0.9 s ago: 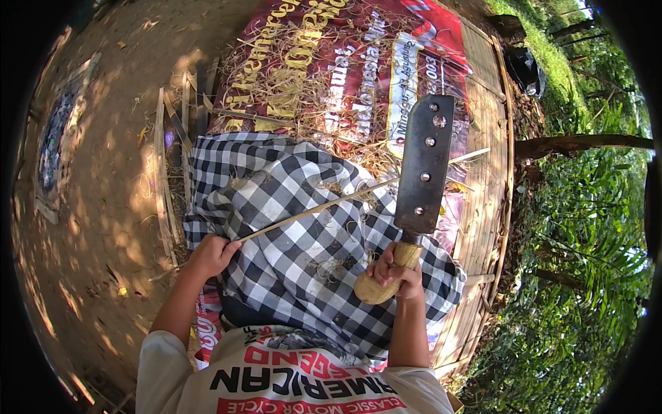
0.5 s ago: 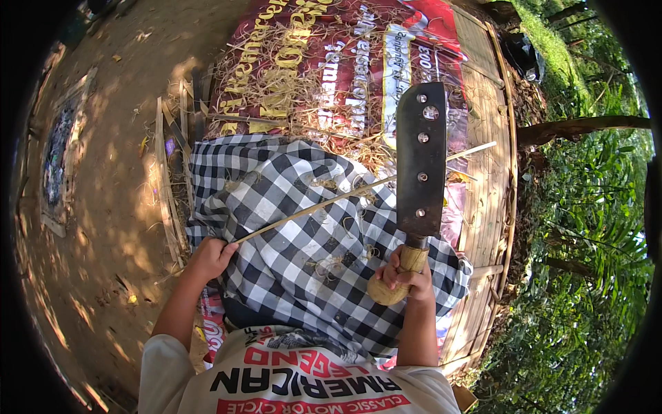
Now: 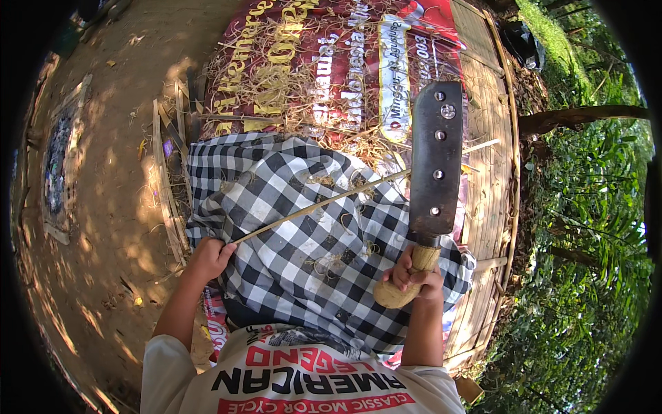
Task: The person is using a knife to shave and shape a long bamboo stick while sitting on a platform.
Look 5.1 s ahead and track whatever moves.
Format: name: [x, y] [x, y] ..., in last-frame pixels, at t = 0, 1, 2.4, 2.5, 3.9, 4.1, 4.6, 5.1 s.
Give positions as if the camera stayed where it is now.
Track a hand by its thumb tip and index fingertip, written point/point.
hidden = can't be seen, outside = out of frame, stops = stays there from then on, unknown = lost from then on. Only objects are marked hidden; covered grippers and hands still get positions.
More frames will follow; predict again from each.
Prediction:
cleaver with wooden handle: [433, 195] [433, 197] [387, 211] [377, 214] [431, 213] [373, 226] [411, 207] [402, 217]
long thin bamboo stick: [351, 193] [350, 195] [334, 188] [335, 187] [312, 198] [311, 202] [315, 204] [317, 208]
right hand: [412, 279]/[408, 264] [408, 280]/[404, 266] [378, 289]/[373, 272] [366, 290]/[361, 275] [405, 269]/[400, 257] [366, 291]/[361, 277] [389, 270]/[386, 255] [374, 284]/[374, 269]

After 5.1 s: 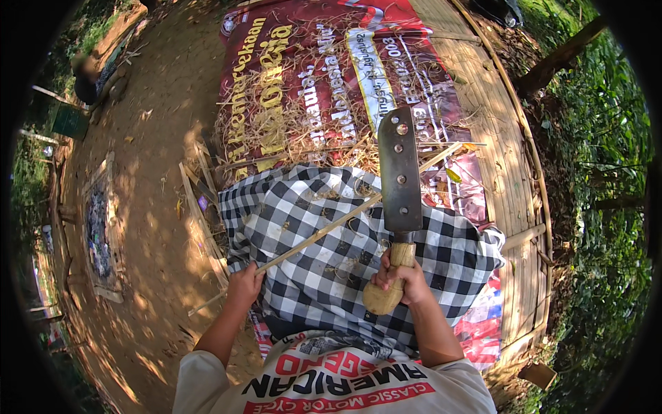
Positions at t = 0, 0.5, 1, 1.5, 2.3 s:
cleaver with wooden handle: [402, 209] [413, 203] [384, 210] [401, 207] [403, 213]
right hand: [390, 278]/[389, 264] [405, 278]/[401, 264] [388, 291]/[384, 277] [393, 291]/[388, 276] [399, 298]/[392, 284]

